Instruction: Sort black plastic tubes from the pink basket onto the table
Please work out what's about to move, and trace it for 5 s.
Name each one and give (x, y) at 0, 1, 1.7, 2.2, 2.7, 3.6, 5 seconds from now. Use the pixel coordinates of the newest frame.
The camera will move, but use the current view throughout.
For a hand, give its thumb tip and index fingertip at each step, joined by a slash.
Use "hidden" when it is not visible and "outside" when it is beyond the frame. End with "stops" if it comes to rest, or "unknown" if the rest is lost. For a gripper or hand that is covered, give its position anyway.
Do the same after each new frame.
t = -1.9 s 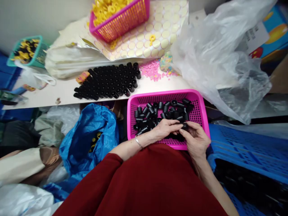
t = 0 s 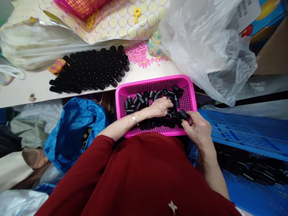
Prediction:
black plastic tube: (184, 115) (194, 114) (197, 117) (193, 117) (209, 118) (200, 119) (186, 118)
left hand: (166, 109)/(168, 112) (169, 110)/(174, 103) (175, 112)/(175, 103) (172, 110)/(176, 111) (174, 115)/(180, 113) (172, 112)/(179, 111) (174, 114)/(177, 112)
right hand: (184, 119)/(182, 113) (190, 117)/(193, 111) (213, 113)/(193, 112) (184, 119)/(190, 112) (198, 118)/(206, 113) (188, 121)/(199, 115) (179, 119)/(181, 110)

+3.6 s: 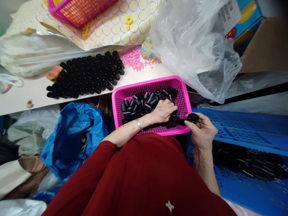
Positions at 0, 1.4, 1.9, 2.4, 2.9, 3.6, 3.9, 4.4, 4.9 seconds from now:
black plastic tube: (193, 118) (179, 117) (179, 118) (176, 116) (170, 110) (130, 74) (130, 74) stops
left hand: (168, 113)/(175, 112) (169, 115)/(172, 112) (172, 115)/(171, 112) (179, 110)/(170, 114) (172, 116)/(171, 110) (133, 79)/(129, 74) (132, 77)/(127, 69) (158, 97)/(159, 109) (157, 103)/(158, 107)
right hand: (182, 121)/(192, 114) (174, 119)/(175, 110) (173, 118)/(174, 109) (169, 117)/(171, 108) (166, 114)/(167, 104) (176, 116)/(173, 114) (177, 115)/(175, 115) (163, 124)/(162, 124) (172, 114)/(172, 108)

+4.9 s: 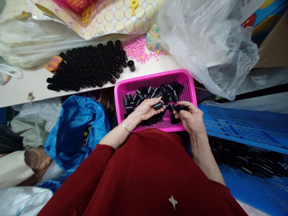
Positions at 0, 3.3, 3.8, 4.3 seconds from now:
left hand: (162, 98)/(163, 102) (49, 73)/(47, 66) unknown

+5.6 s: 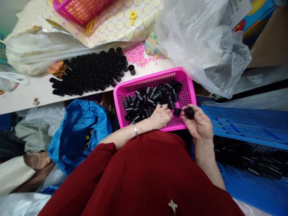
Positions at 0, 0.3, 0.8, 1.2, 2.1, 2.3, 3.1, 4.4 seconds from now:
black plastic tube: (189, 113) (196, 114) (179, 117) hidden hidden hidden hidden hidden
black plastic tube: hidden hidden hidden hidden (177, 103) (177, 104) (180, 105) (158, 103)
black plastic tube: hidden hidden hidden hidden hidden hidden (167, 104) (154, 103)
left hand: (166, 116)/(167, 117) (165, 116)/(169, 115) (155, 114)/(156, 116) (148, 110)/(152, 112) (165, 96)/(165, 96) (166, 96)/(166, 97) (168, 106)/(172, 103) (159, 103)/(160, 101)
right hand: (192, 112)/(189, 106) (194, 117)/(196, 107) (172, 117)/(176, 113) (169, 108)/(167, 106) (171, 108)/(175, 99) (171, 109)/(176, 101) (175, 109)/(176, 102) unknown

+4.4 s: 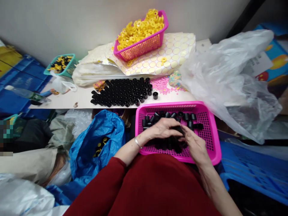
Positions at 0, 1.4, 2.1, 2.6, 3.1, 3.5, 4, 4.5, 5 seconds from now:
black plastic tube: (179, 130) (154, 99) stops
black plastic tube: hidden (197, 133) (203, 140) (213, 139) (214, 141) (208, 140) (208, 142) (199, 142) (186, 135)
black plastic tube: hidden hidden hidden (196, 131) (203, 135) (198, 135) (196, 136) (192, 140) (182, 130)
black plastic tube: hidden hidden hidden hidden (187, 133) (188, 131) (185, 133) (186, 139) (175, 131)
left hand: (179, 129)/(179, 127) (193, 139)/(198, 134) (184, 125)/(188, 127) (194, 139)/(195, 132) (190, 141)/(192, 132) (198, 142)/(198, 131) (195, 142)/(195, 134) (190, 142)/(187, 142) (183, 133)/(179, 130)

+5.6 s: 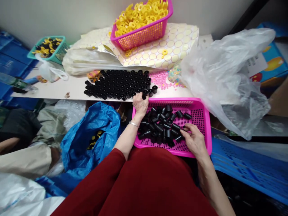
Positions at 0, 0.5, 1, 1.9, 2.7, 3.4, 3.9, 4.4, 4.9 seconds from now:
black plastic tube: (144, 95) (147, 105) (166, 124) (170, 127) (176, 127) (176, 127) (172, 118) hidden hidden
black plastic tube: hidden hidden hidden (187, 133) (185, 134) (183, 133) (178, 127) hidden hidden
left hand: (146, 96)/(145, 97) (153, 103)/(149, 102) (173, 129)/(170, 124) (174, 134)/(173, 125) (175, 124)/(173, 122) (179, 130)/(174, 124) (178, 120)/(176, 113) (153, 80)/(155, 80) (173, 92)/(174, 92)
right hand: (180, 129)/(182, 126) (183, 131)/(180, 128) (194, 131)/(190, 129) (183, 137)/(187, 130) (183, 136)/(187, 131) (178, 135)/(183, 130) (172, 132)/(177, 123) (177, 130)/(179, 128) (182, 120)/(183, 119)

